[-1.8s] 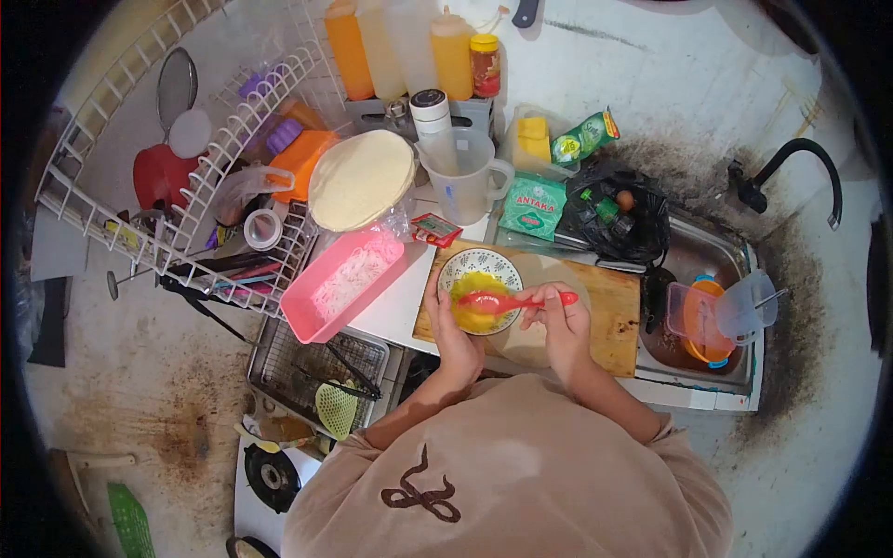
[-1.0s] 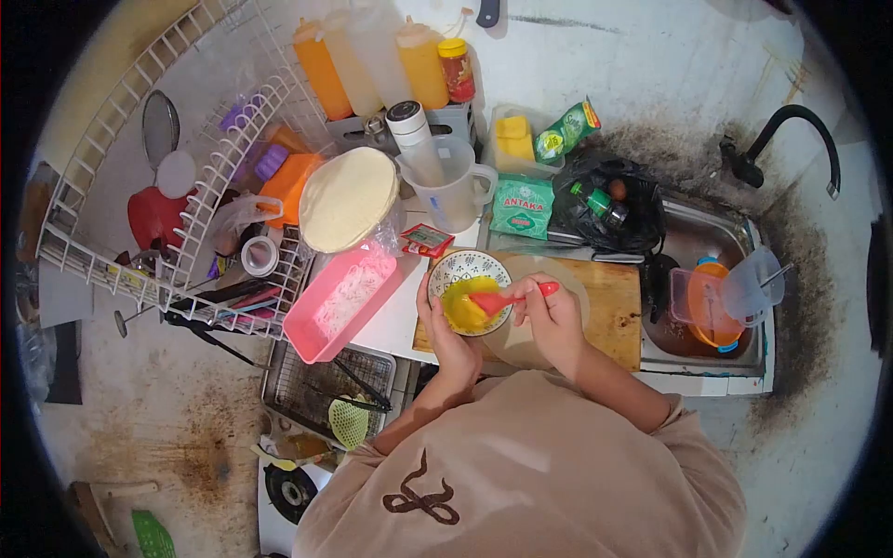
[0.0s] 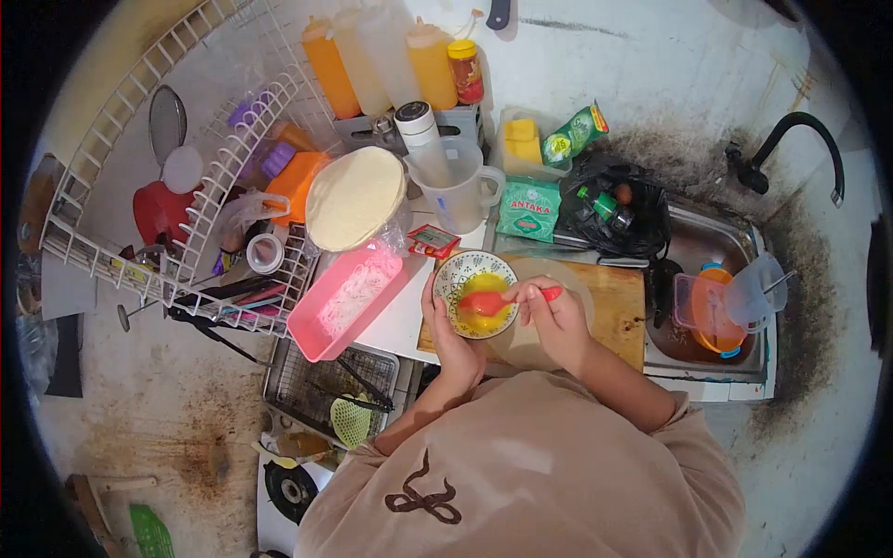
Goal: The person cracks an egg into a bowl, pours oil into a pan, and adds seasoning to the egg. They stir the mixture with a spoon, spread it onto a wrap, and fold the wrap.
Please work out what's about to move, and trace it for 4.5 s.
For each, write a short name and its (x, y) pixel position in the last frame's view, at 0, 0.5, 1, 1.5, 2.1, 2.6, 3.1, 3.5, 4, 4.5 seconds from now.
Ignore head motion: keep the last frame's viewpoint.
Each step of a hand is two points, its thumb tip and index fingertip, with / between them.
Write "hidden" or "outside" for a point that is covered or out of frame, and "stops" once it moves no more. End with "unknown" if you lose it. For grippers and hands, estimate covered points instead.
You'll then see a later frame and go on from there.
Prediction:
red plastic spoon: (505, 299) (512, 289) (512, 297) (504, 292) (507, 292) (506, 301) (502, 310) (495, 322) (505, 299) (506, 303)
left hand: (437, 298)/(438, 274) (433, 298)/(430, 273) (430, 298)/(429, 275) (429, 298)/(427, 275) (429, 300)/(425, 278) stops
right hand: (526, 291)/(513, 295) (536, 285)/(521, 291) (531, 283)/(517, 294) (531, 284)/(518, 293) (529, 286)/(517, 294) (524, 282)/(511, 293) (516, 302)/(508, 308) (505, 332)/(502, 324) (515, 305)/(511, 303) (517, 293)/(504, 304)

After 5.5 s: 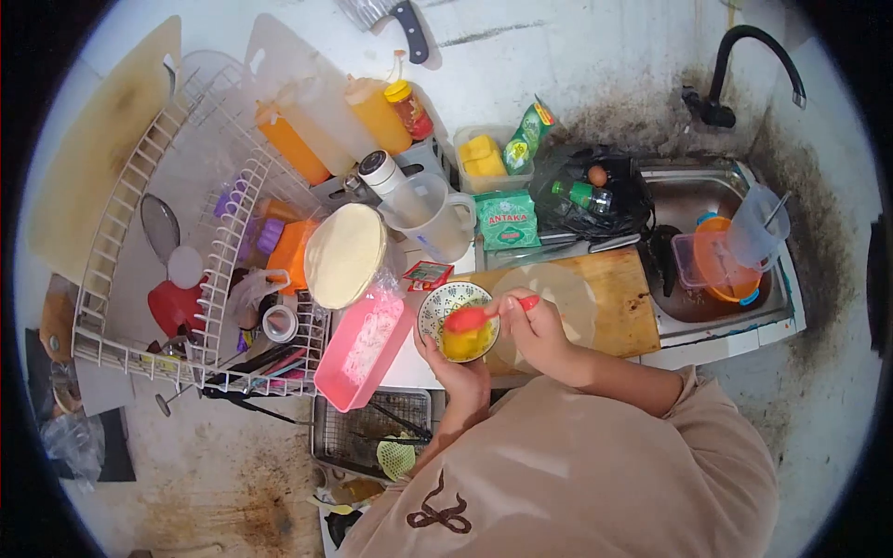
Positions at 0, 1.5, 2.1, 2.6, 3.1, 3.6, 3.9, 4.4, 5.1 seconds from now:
red plastic spoon: (490, 312) (459, 290) (473, 291) (465, 258) (554, 260) (538, 263) (532, 265) (558, 260) (507, 267)
left hand: (424, 337)/(424, 315) (433, 328)/(435, 306) (428, 315)/(431, 299) (425, 313)/(429, 305) (426, 314)/(431, 307) (424, 329)/(416, 316) (427, 343)/(413, 328) stops
right hand: (507, 301)/(496, 313) (499, 302)/(498, 299) (481, 263)/(477, 274) (495, 200)/(487, 221) (580, 239)/(568, 249) (548, 260)/(543, 260) (541, 265)/(535, 264) (567, 252)/(562, 255) (529, 256)/(518, 260)

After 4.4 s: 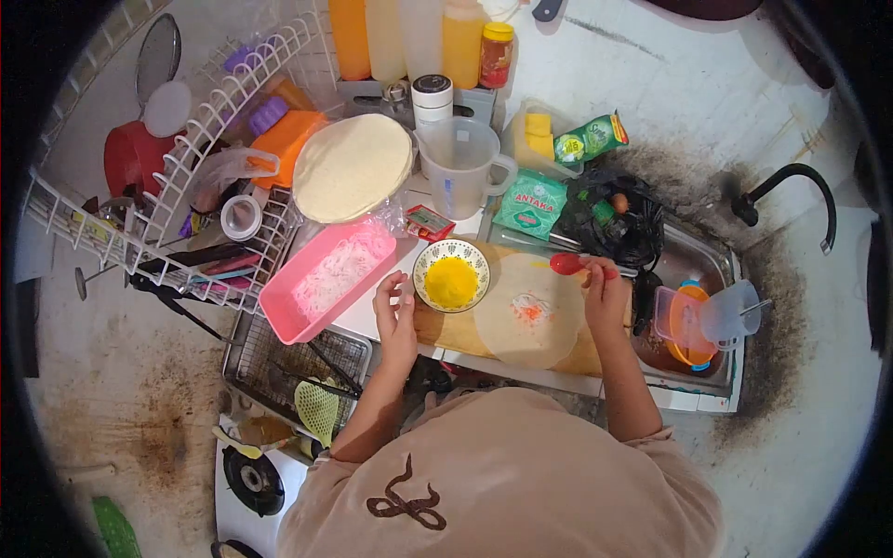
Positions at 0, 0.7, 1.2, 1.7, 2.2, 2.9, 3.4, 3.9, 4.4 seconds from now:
red plastic spoon: (582, 266) (549, 254) (478, 267) (501, 237) (469, 266) (527, 254) (566, 304) (582, 300) (476, 267)
left hand: (410, 296)/(399, 274) (415, 298)/(402, 275) (409, 310)/(396, 283) (399, 314)/(387, 283) (403, 306)/(399, 283) (430, 321)/(430, 306) (421, 304)/(414, 284) (458, 317)/(406, 259) (463, 317)/(407, 258)
right hand: (594, 263)/(586, 263) (575, 254)/(562, 253) (489, 254)/(485, 259) (536, 209)/(519, 217) (478, 254)/(475, 257) (569, 231)/(554, 238) (579, 311)/(576, 315) (610, 307)/(598, 310) (488, 266)/(482, 265)

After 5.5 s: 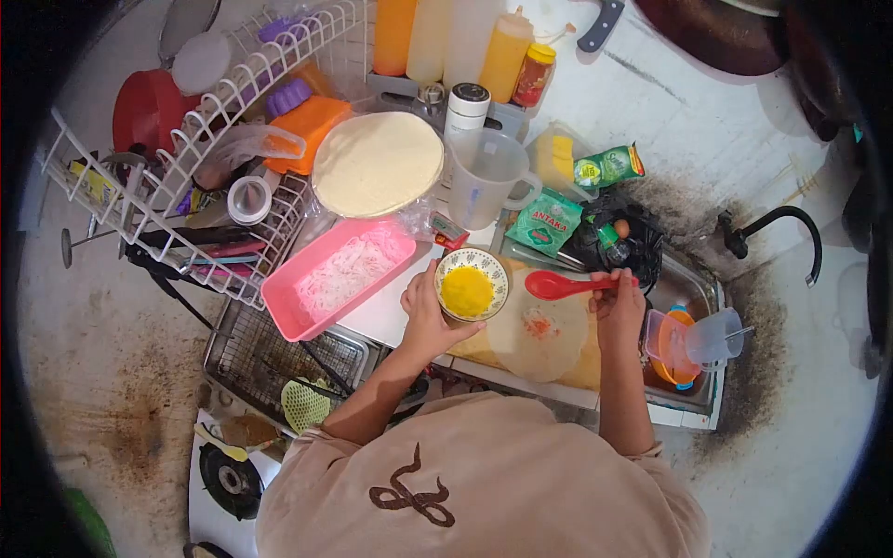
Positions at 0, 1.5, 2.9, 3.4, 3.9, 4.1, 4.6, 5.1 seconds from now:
red plastic spoon: (579, 286) (586, 335) (499, 277) (516, 267) (491, 280) (507, 266) (502, 290) (494, 274)
right hand: (628, 270)/(612, 277) (591, 350)/(590, 353) (519, 258)/(507, 268) (556, 239)/(541, 248) (534, 247)/(516, 262) (554, 235)/(537, 247) (527, 271)/(516, 279) (518, 268)/(512, 274)

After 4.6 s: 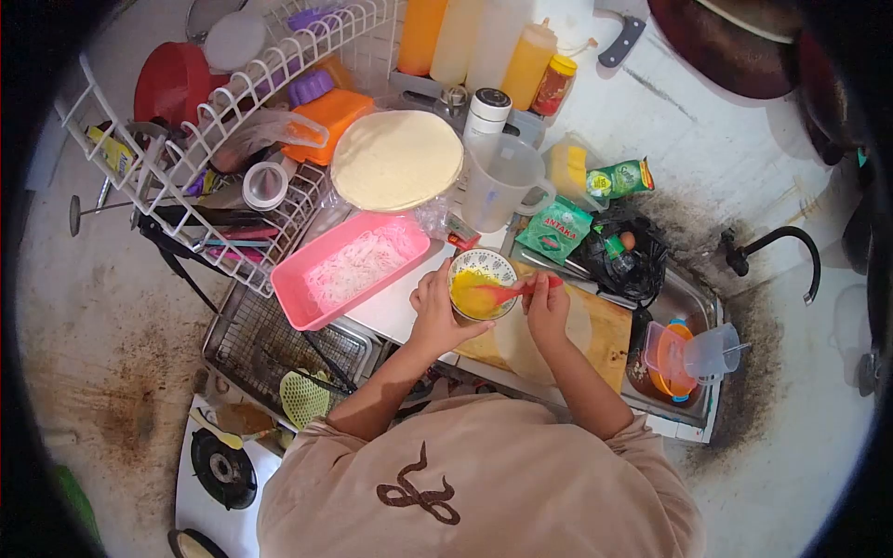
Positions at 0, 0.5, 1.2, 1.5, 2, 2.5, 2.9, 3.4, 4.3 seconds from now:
red plastic spoon: (512, 292) (509, 273) (509, 279) (521, 271) (521, 279) (523, 277) (523, 274) (521, 278) (587, 309)
right hand: (537, 275)/(526, 282) (533, 269)/(527, 275) (553, 255)/(537, 265) (543, 278)/(535, 278) (537, 262)/(528, 270) (545, 256)/(533, 264) (559, 251)/(540, 261) (560, 256)/(544, 264) (631, 306)/(617, 308)

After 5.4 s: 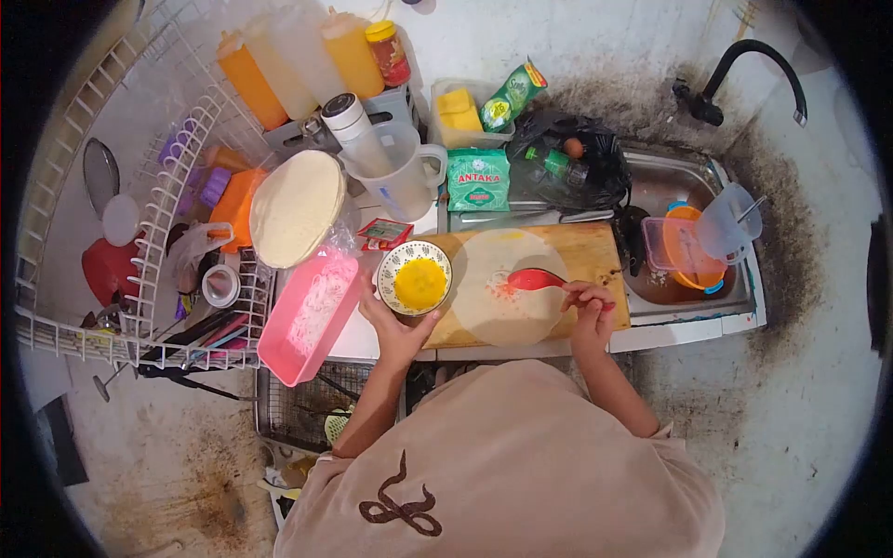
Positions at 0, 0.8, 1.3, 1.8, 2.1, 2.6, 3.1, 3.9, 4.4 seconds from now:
red plastic spoon: (557, 282) (536, 336) (535, 336) (543, 335) (544, 339) (439, 264) stops
left hand: (435, 312)/(364, 277) (427, 317)/(360, 289) (420, 314)/(362, 286) (417, 311)/(362, 282) (419, 311)/(366, 280) (396, 313)/(354, 292) (484, 354)/(486, 332) (490, 337)/(489, 331) (498, 341)/(491, 337)
right hand: (594, 302)/(580, 300) (549, 384)/(556, 377) (549, 381)/(552, 374) (561, 371)/(557, 367) (575, 353)/(564, 352) (460, 264)/(453, 267) (478, 250)/(498, 251) (548, 334)/(546, 325) (556, 327)/(556, 321)

